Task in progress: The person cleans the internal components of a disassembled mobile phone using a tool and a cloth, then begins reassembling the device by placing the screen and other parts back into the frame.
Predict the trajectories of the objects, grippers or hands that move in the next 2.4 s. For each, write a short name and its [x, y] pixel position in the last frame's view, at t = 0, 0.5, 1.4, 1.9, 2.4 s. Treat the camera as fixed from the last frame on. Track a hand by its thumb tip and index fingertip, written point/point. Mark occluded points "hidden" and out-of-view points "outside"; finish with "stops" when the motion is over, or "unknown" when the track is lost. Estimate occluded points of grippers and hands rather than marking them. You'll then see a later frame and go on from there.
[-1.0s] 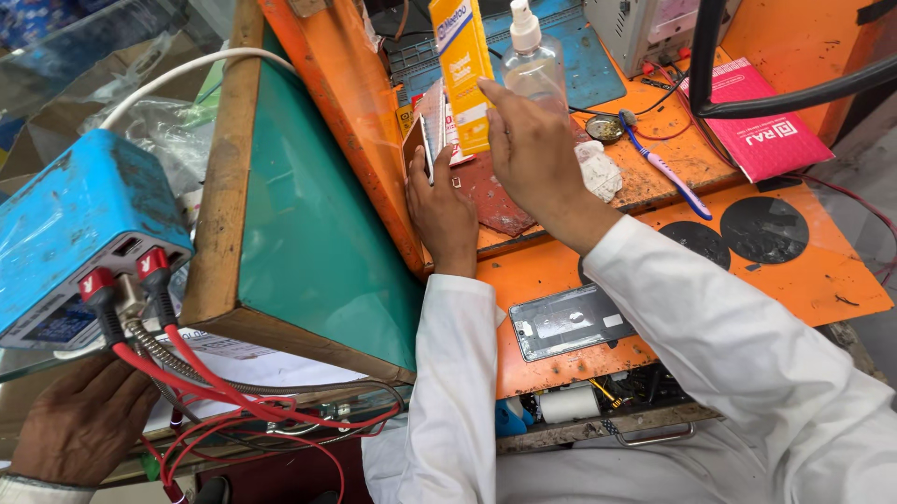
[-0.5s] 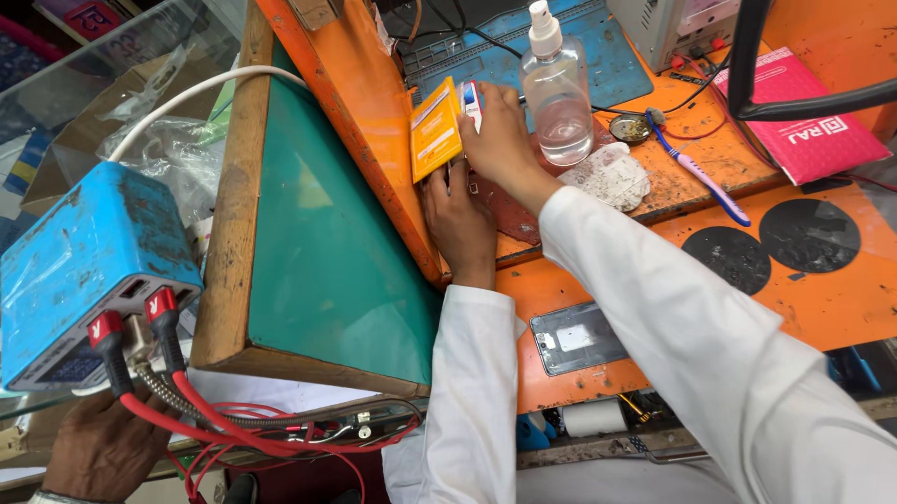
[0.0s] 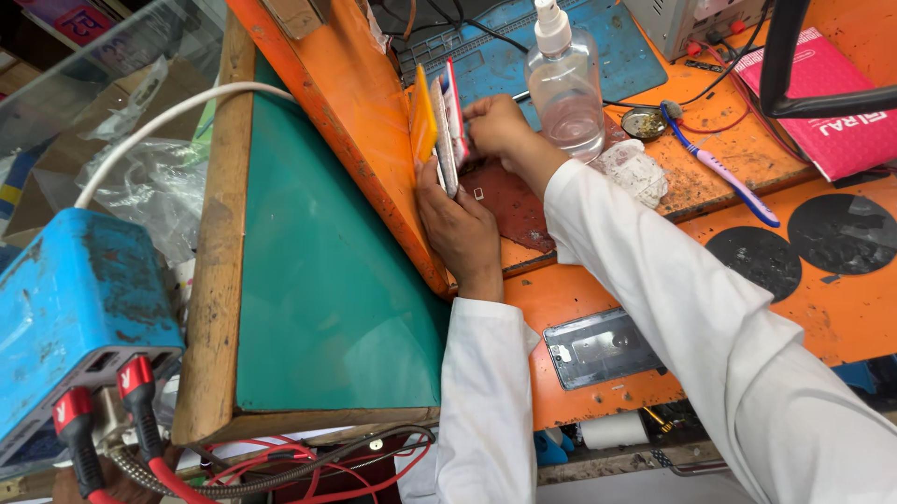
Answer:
yellow Meetoo packet: [422, 116] [410, 117] [404, 114] [421, 118] [457, 136]
stack of red and white packets: [448, 126] [434, 124] [431, 119] [448, 120] [497, 148]
left hand: [459, 186]/[430, 157] [452, 186]/[431, 155] [448, 188]/[428, 158] [457, 188]/[444, 159] [490, 229]/[476, 183]
right hand: [466, 119]/[454, 116] [461, 134]/[467, 131] [453, 135]/[458, 140] [461, 111]/[469, 98] [748, 386]/[706, 346]

